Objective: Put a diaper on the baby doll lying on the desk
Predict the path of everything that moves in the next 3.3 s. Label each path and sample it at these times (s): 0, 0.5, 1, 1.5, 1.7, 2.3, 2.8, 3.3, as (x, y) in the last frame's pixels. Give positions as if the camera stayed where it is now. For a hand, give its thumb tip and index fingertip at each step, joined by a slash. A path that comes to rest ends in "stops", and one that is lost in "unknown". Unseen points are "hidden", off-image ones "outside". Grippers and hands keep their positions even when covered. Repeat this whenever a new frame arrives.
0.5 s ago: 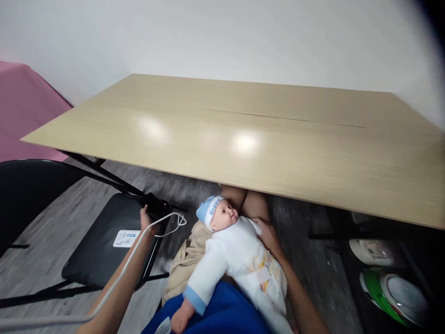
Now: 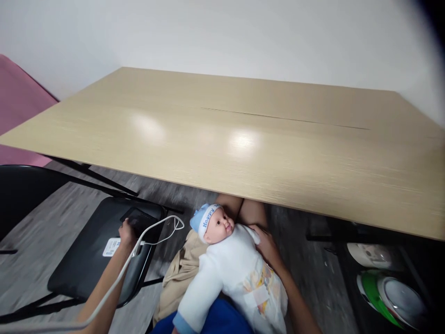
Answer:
baby doll in white outfit: (236, 263) (236, 263) (236, 263) (236, 263) (236, 263) (240, 258) (235, 257) (245, 271)
white diaper with orange print: (263, 291) (263, 291) (263, 291) (263, 291) (263, 291) (268, 299) (262, 291) (287, 330)
right hand: (250, 238)/(245, 230) (252, 240)/(245, 229) (269, 252)/(264, 241) (270, 264)/(266, 262) (272, 260)/(268, 261) (274, 263)/(265, 248) (267, 262)/(256, 256) (287, 298)/(290, 311)

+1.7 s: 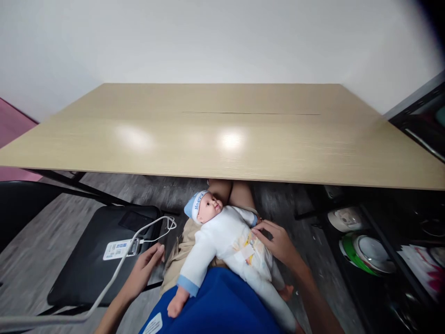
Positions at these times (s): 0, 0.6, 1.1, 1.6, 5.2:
baby doll in white outfit: (229, 237) (229, 231) (225, 232) (231, 236) (244, 211)
white diaper with orange print: (250, 251) (254, 258) (250, 255) (271, 277) hidden
left hand: (163, 248)/(161, 261) (254, 268)/(254, 254) (255, 259)/(250, 246) (251, 269)/(253, 266) unknown
right hand: (256, 229)/(254, 232) (256, 229)/(249, 220) (251, 230)/(243, 228) (269, 254)/(275, 267) (279, 181)/(273, 177)

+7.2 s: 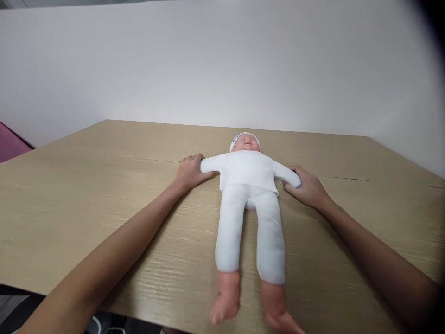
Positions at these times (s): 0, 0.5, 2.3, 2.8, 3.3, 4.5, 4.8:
baby doll in white outfit: (248, 178) (244, 158) (248, 164) stops
white diaper with orange print: hidden hidden hidden outside outside (245, 322) (247, 318)
left hand: (218, 173)/(204, 163) (206, 159)/(202, 149) unknown
right hand: (284, 183)/(285, 172) (282, 168)/(285, 157) unknown

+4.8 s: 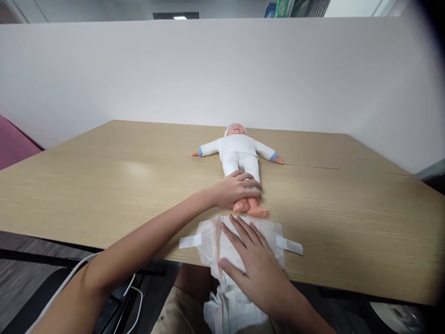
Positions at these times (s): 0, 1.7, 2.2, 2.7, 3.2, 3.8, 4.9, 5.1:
white diaper with orange print: (238, 263) (236, 184) (234, 183) (234, 183) (234, 183) (235, 180) (238, 166) (239, 172)
right hand: (223, 260)/(221, 226) (247, 173)/(258, 162) (266, 191)/(253, 185) (266, 192)/(253, 191) (269, 190)/(254, 186) (253, 193)/(246, 185) unknown

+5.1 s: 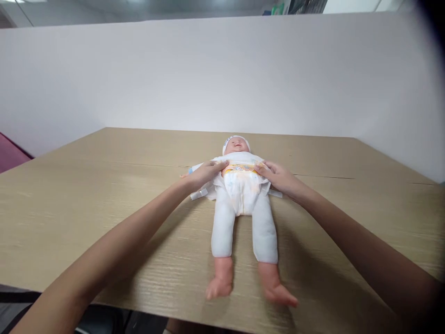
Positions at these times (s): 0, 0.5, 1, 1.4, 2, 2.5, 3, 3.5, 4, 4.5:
left hand: (231, 162)/(228, 175) (255, 164)/(252, 162) (269, 187)/(260, 173) (267, 188)/(257, 170) (231, 173)/(230, 162) (207, 191)/(196, 192) (226, 163)/(211, 176) (227, 169)/(223, 167) (227, 172)/(223, 175) (239, 215)/(228, 214)
right hand: (253, 166)/(252, 170) (272, 189)/(280, 190) (276, 186)/(285, 197) (251, 167)/(258, 177) (265, 185)/(255, 173) (223, 175)/(237, 175) (222, 176)/(238, 175) (231, 168)/(241, 175) (240, 183)/(241, 178) (249, 214)/(256, 219)

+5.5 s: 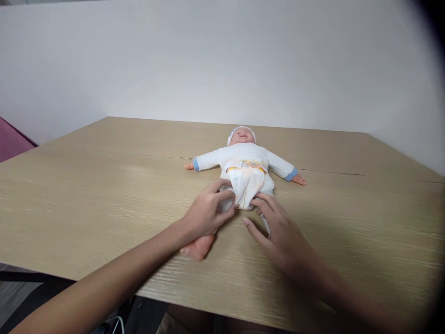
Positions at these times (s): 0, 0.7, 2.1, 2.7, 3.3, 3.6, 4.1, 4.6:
left hand: (238, 206)/(236, 205) (237, 203)/(231, 192) (237, 189)/(233, 194) (236, 189)/(232, 195) (236, 190)/(231, 195) (236, 189)/(230, 195) (234, 191)/(228, 193) (212, 171)/(209, 166)
right hand: (248, 218)/(248, 205) (250, 211)/(253, 204) (260, 200)/(268, 196) (260, 201)/(264, 199) (256, 202)/(258, 204) (259, 203)/(260, 201) (259, 200)/(261, 200) (282, 177)/(285, 169)

